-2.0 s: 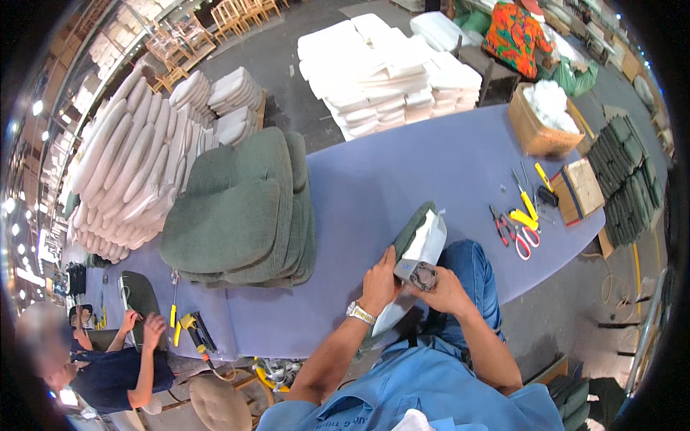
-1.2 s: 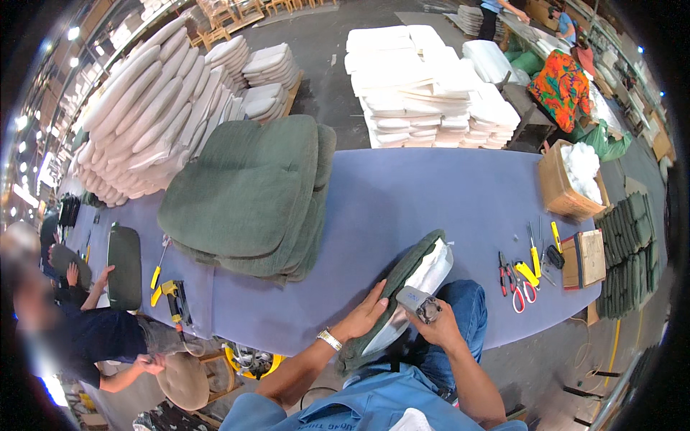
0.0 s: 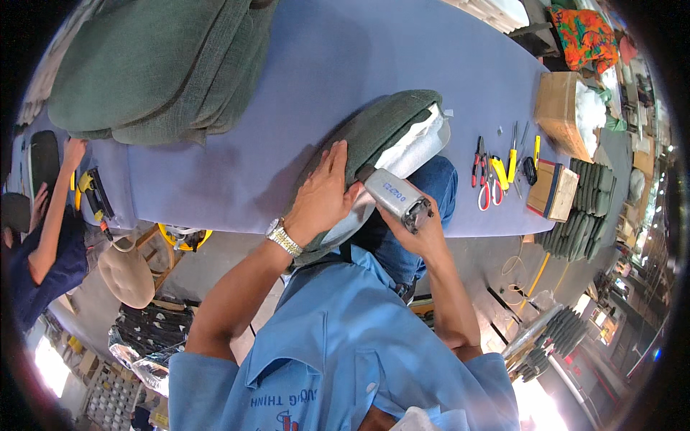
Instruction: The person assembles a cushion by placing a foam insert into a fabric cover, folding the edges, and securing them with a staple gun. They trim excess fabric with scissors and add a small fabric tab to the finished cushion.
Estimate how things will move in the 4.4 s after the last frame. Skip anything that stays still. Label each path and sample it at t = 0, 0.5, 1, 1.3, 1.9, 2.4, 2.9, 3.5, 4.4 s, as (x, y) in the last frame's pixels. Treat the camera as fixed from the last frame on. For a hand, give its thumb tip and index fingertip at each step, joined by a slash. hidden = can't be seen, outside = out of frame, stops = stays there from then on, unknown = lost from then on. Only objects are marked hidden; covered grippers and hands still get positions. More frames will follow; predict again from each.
green fabric cushion with white insert: (372, 162) (374, 162) (370, 162) (344, 193) (374, 154) stops
silver pneumatic staple gun: (396, 198) (393, 207) (385, 212) (455, 196) (445, 227) (414, 198) (431, 193) (434, 189) (437, 223)
left hand: (355, 188)/(339, 142) (349, 191)/(340, 142) (351, 194)/(343, 144) (380, 181)/(383, 148) (404, 221)/(394, 196) (365, 215)/(340, 196) (382, 192)/(370, 197) (393, 208)/(377, 190) (389, 230)/(386, 205)
right hand: (380, 213)/(387, 189) (381, 219)/(387, 200) (372, 228)/(384, 204) (438, 212)/(428, 183) (465, 231)/(456, 204) (455, 233)/(454, 229) (507, 142)/(516, 143) (513, 143)/(516, 144) (477, 229)/(480, 219)

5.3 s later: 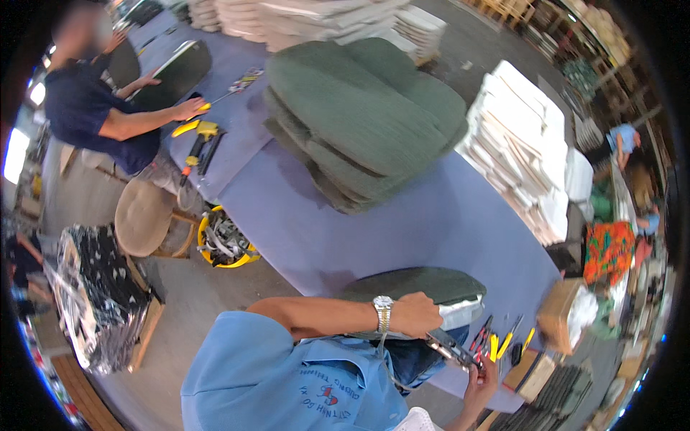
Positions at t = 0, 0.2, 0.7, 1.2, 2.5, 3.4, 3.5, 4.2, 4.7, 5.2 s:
silver pneumatic staple gun: (451, 349) (455, 345) (463, 331) (477, 338) (500, 371) (479, 350) (496, 346) (430, 325) (427, 322) (420, 330)
left hand: (424, 336)/(421, 324) (423, 336)/(424, 323) (426, 339)/(444, 321) (465, 339)/(481, 321) (463, 377)/(507, 356) (421, 264)/(426, 250) (407, 269)/(409, 259) (409, 276)/(412, 270) (408, 306)/(417, 273) (400, 310)/(416, 273)
right hand: (472, 367)/(480, 358) (446, 372)/(445, 365) (484, 342)/(475, 320) (485, 340)/(470, 326) (492, 376)/(489, 358) (476, 350)/(475, 343) (483, 347)/(487, 342) (420, 331)/(431, 323) (418, 330)/(432, 319) (411, 340)/(426, 322)

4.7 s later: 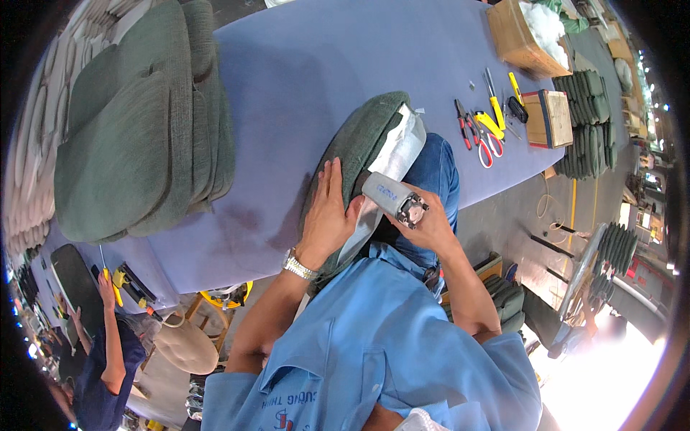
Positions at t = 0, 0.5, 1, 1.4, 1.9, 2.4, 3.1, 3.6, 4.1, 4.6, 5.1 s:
green fabric cushion with white insert: (364, 170) (357, 158) (353, 158) (349, 165) (352, 168) (337, 215) (361, 191) (350, 180) (351, 184) (348, 188) (343, 186)
silver pneumatic staple gun: (392, 197) (393, 213) (393, 216) (394, 215) (393, 219) (394, 202) (390, 216) (388, 223) (387, 231) (386, 237) (372, 234)
left hand: (360, 200)/(333, 161) (358, 208)/(331, 164) (355, 208)/(333, 162) (354, 209)/(333, 162) (360, 214)/(338, 160) (333, 189)/(332, 165) (354, 216)/(324, 176) (353, 220)/(327, 178) (347, 224)/(326, 178) (350, 223)/(326, 176) (346, 229)/(326, 173)
right hand: (391, 215)/(393, 189) (394, 232)/(390, 199) (395, 234)/(389, 202) (394, 235)/(390, 205) (392, 239)/(388, 205) (387, 221)/(390, 197) (392, 234)/(386, 207) (390, 242)/(383, 209) (388, 252)/(382, 218) (388, 257)/(379, 223) (378, 254)/(371, 222)

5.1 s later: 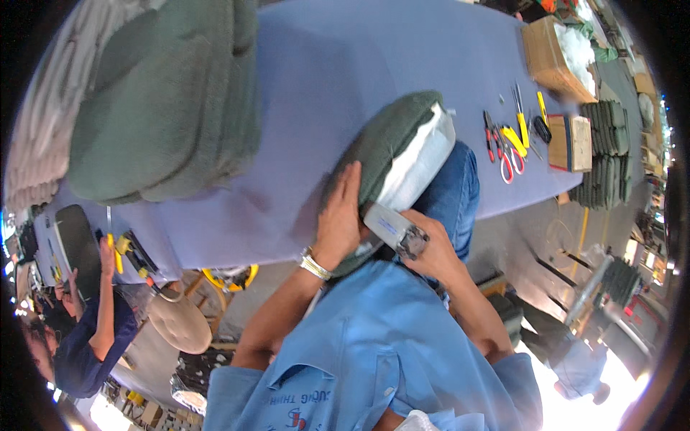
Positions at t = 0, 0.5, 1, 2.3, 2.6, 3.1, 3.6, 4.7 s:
green fabric cushion with white insert: (388, 170) (358, 150) (363, 146) (395, 171) (389, 171) stops
silver pneumatic staple gun: (395, 230) (361, 227) (362, 211) (405, 236) (402, 237) (404, 248) (404, 256) (394, 242)
left hand: (367, 223)/(356, 163) (310, 183)/(327, 182) (315, 191)/(325, 176) (370, 227)/(344, 184) (369, 229)/(345, 184) (368, 234)/(348, 186) (372, 229)/(347, 187) (365, 238)/(336, 192)
right hand: (398, 251)/(396, 218) (365, 240)/(367, 212) (373, 232)/(371, 211) (404, 258)/(398, 223) (402, 260)/(397, 225) (405, 270)/(397, 232) (403, 274)/(397, 240) (389, 260)/(384, 233)

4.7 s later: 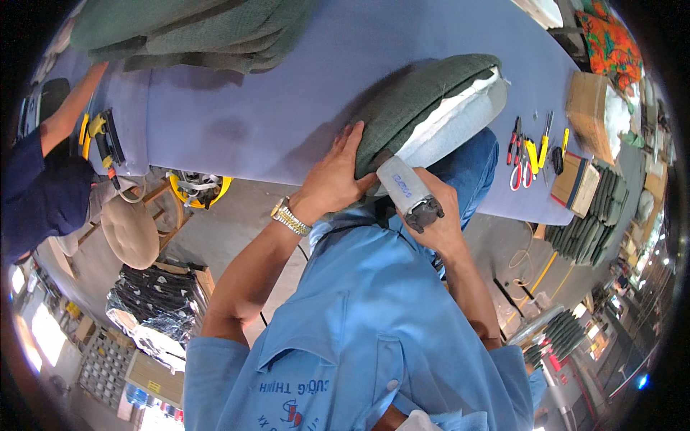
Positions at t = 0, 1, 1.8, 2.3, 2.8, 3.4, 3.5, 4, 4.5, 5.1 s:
green fabric cushion with white insert: (418, 122) (421, 126) (421, 128) (409, 129) (416, 125) (414, 126) (416, 127) (409, 128) stops
silver pneumatic staple gun: (409, 192) (408, 209) (405, 218) (398, 203) (393, 213) (389, 215) (389, 219) (385, 211) (390, 211) (379, 216)
left hand: (371, 180)/(357, 121) (365, 186)/(359, 125) (365, 190)/(362, 129) (357, 199)/(346, 134) (350, 196)/(341, 136) (345, 197)/(339, 136) (346, 198)/(340, 137) (351, 203)/(342, 138) (348, 210)/(334, 148) (335, 211)/(336, 154)
right hand: (396, 209)/(402, 178) (398, 226)/(402, 195) (396, 235)/(396, 201) (389, 221)/(390, 191) (383, 232)/(384, 200) (377, 233)/(380, 203) (378, 238)/(380, 206) (375, 227)/(377, 203) (378, 230)/(377, 201) (367, 234)/(369, 204)

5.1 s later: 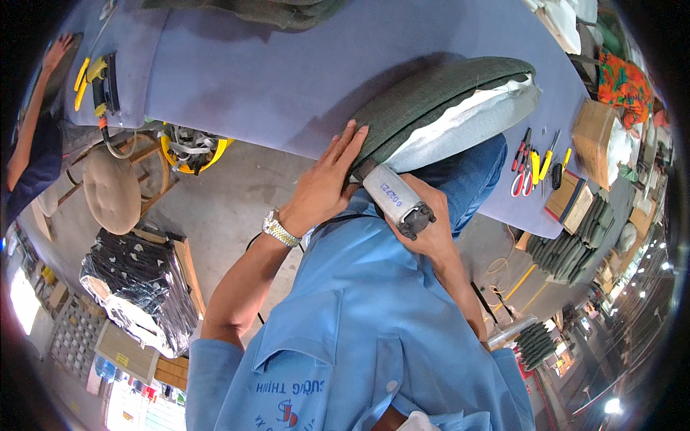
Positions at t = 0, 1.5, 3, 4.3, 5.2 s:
green fabric cushion with white insert: (440, 116) (431, 95) (446, 106) (476, 101) (432, 82)
silver pneumatic staple gun: (397, 199) (537, 231) (503, 127) stops
left hand: (349, 188)/(364, 128) (348, 170)/(341, 111) (400, 166)/(407, 122) (419, 108)/(416, 99) (417, 85)/(433, 98)
right hand: (384, 215)/(391, 184) (513, 223)/(520, 218) (472, 78)/(477, 85) (463, 116)/(494, 104) (463, 112)/(455, 96)

